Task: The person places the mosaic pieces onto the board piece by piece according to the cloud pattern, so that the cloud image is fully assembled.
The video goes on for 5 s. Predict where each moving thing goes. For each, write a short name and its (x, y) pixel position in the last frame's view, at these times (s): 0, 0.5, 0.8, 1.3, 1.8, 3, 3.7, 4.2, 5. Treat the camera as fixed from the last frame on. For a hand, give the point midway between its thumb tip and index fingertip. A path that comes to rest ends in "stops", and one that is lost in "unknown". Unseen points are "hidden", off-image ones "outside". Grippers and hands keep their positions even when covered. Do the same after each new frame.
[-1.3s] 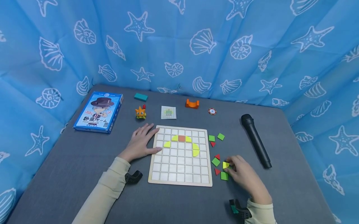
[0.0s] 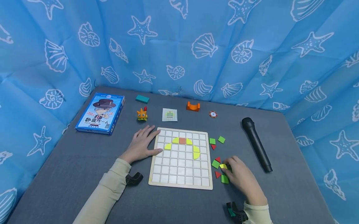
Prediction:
yellow quarter-circle tile: (223, 166) (213, 158) (191, 154) (168, 154) stops
right hand: (226, 167) (215, 160) (194, 157) (171, 156) (170, 154) (171, 154) (217, 157) (220, 164) (220, 161)

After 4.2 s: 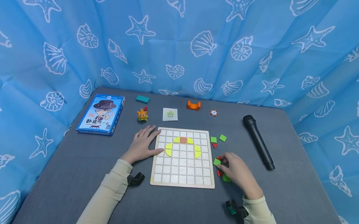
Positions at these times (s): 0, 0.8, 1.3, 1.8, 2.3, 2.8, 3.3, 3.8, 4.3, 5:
green square tile: (217, 162) (217, 159) (217, 159) (217, 157) (199, 150) (182, 148) (177, 147) stops
right hand: (222, 163) (221, 160) (221, 161) (222, 158) (204, 152) (186, 150) (181, 149) (179, 147) (179, 147) (214, 144)

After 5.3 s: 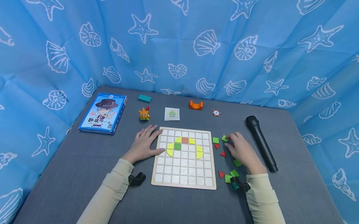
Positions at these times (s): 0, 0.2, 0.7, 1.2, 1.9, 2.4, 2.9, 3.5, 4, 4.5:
green square tile: (225, 138) (225, 139) (225, 138) (224, 138) (196, 143) (187, 147) stops
right hand: (229, 142) (230, 140) (229, 139) (228, 138) (201, 145) (191, 149) (189, 150) (188, 151) (190, 149) (215, 140)

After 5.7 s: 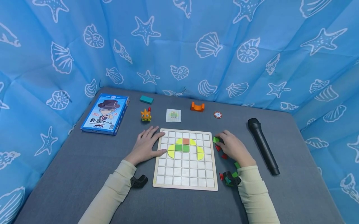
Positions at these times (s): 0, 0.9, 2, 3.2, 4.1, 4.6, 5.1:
green square tile: (216, 140) (200, 145) (192, 149) stops
green square tile: (237, 165) (237, 165) (237, 165) hidden (239, 165) (236, 163) (227, 156)
right hand: (219, 140) (203, 146) (197, 152) (218, 150) (240, 166) (238, 164) (230, 158)

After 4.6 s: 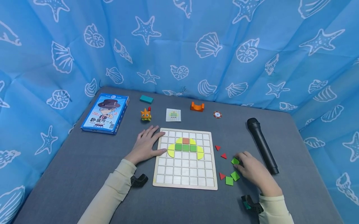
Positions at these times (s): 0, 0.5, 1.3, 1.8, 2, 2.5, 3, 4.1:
green square tile: (236, 162) (227, 155) (195, 155) (182, 156) (180, 155) stops
right hand: (238, 163) (230, 157) (197, 157) (185, 159) (183, 158) (181, 157) (181, 157) (226, 174)

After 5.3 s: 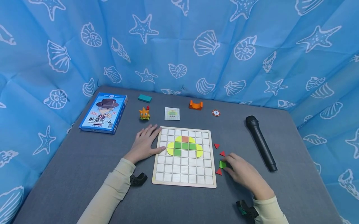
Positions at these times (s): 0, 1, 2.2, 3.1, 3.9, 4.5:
green square tile: (223, 164) (206, 154) (185, 153) stops
right hand: (226, 166) (210, 156) (188, 155) (189, 157) (227, 166) (237, 174)

